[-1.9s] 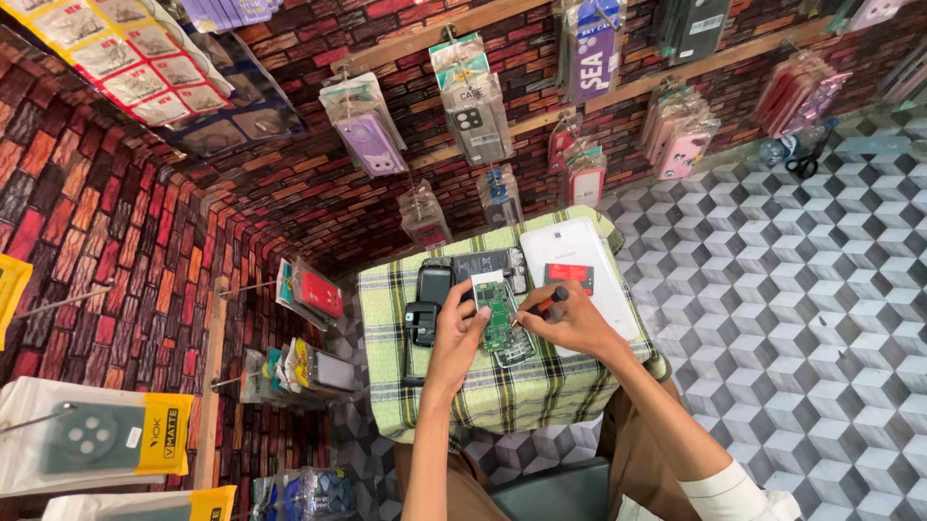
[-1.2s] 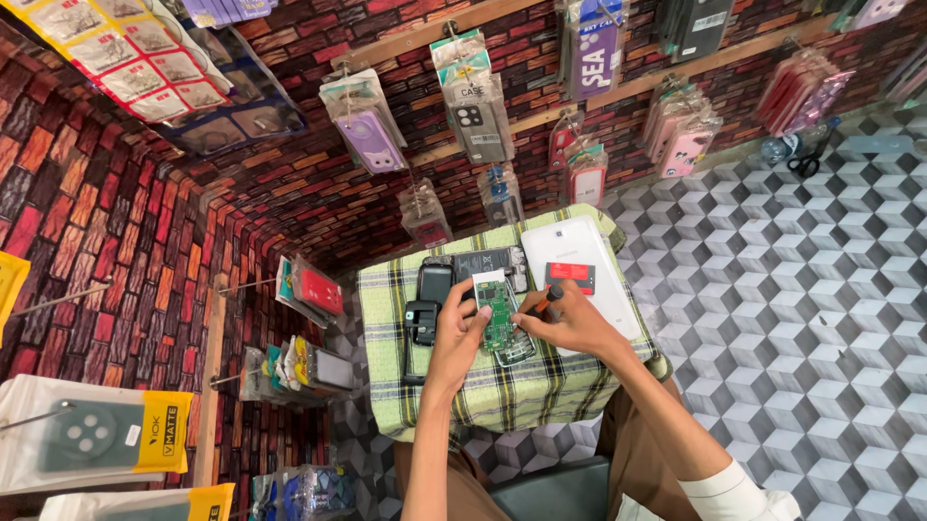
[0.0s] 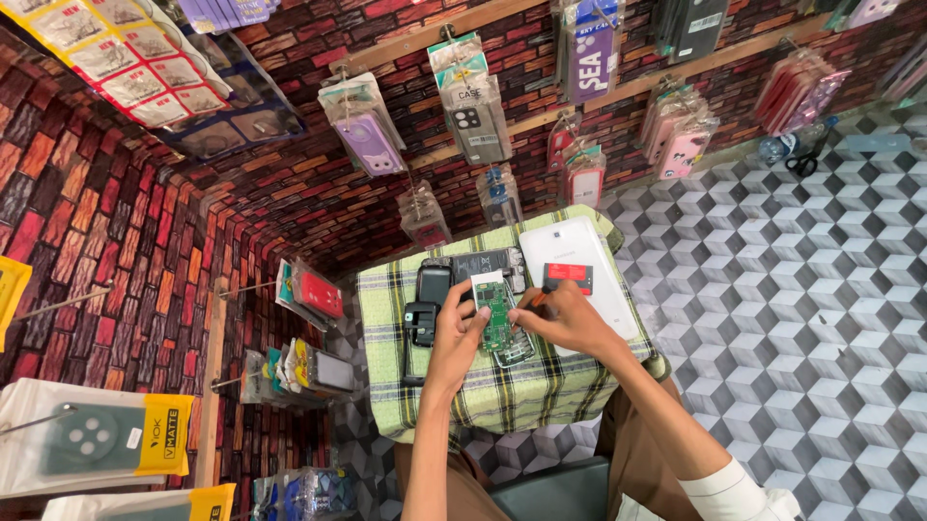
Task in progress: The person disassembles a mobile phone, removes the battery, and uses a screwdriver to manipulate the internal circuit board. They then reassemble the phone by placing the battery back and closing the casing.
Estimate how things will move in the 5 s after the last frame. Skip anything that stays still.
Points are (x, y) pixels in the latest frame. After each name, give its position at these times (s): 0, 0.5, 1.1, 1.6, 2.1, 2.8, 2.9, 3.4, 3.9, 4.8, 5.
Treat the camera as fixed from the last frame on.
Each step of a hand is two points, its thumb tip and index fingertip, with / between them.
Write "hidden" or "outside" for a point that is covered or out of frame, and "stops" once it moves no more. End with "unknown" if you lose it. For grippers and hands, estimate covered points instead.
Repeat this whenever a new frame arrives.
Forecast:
green circuit board: (492, 310) (487, 307) (468, 296) (469, 297) (474, 298) stops
orange and black screwdriver: (537, 300) (541, 311) (551, 310) (548, 311) (546, 302) (549, 316) (552, 314) (546, 318) (541, 320) stops
left hand: (487, 311)/(480, 281) (483, 307)/(473, 281) (461, 298)/(449, 277) (462, 299)/(453, 278) (467, 299)/(456, 277) (469, 300)/(457, 277) (469, 300)/(456, 277) (469, 299)/(457, 278) (470, 300)/(458, 278) (477, 302)/(462, 280) (477, 304)/(463, 281)
right hand: (515, 316)/(525, 320) (512, 329)/(520, 324) (519, 315)/(522, 311) (516, 318)/(518, 312) (516, 310)/(518, 312) (517, 325)/(518, 319) (519, 322)/(520, 319) (517, 326)/(518, 320) (511, 332)/(510, 325) stops

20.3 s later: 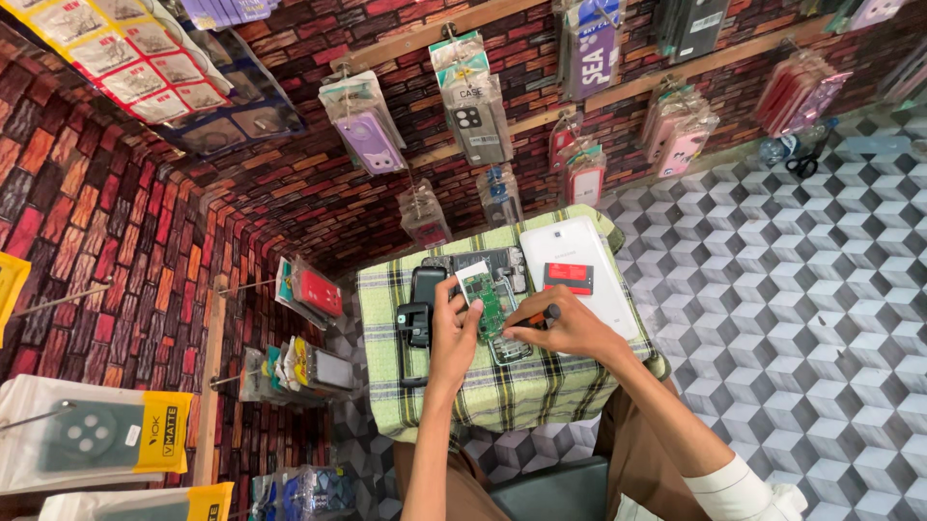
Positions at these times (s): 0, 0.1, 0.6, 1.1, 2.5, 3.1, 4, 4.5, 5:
orange and black screwdriver: (535, 318) (534, 320) (535, 319) (539, 316) (540, 319) (547, 309) (544, 311) (545, 308) (549, 300)
right hand: (507, 338)/(507, 326) (508, 340)/(510, 327) (509, 336)/(511, 326) (511, 331)/(515, 326) (513, 332)/(518, 327) (520, 321)/(522, 320) (518, 324)/(522, 321) (520, 320)/(521, 317) (522, 305)/(524, 307)

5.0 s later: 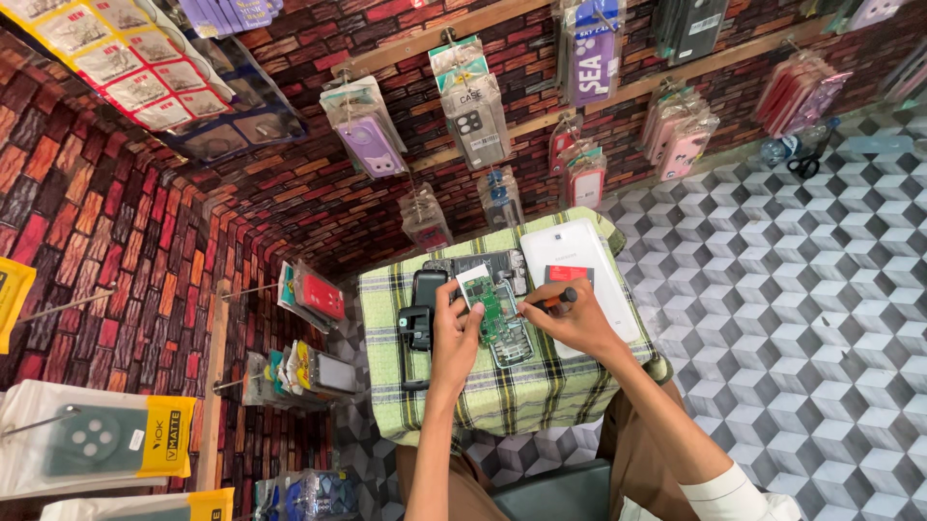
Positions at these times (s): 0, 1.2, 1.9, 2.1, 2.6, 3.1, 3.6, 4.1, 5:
orange and black screwdriver: (549, 302) (548, 303) (546, 308) (551, 305) (548, 308) (550, 305) (543, 308) (541, 307) (536, 318)
right hand: (521, 307)/(524, 309) (520, 307)/(522, 309) (518, 312)/(517, 311) (519, 309)/(521, 310) (518, 311)/(520, 310) (519, 309)/(518, 310) (513, 315)/(516, 313) (512, 319)/(514, 313) (508, 329)/(503, 317)

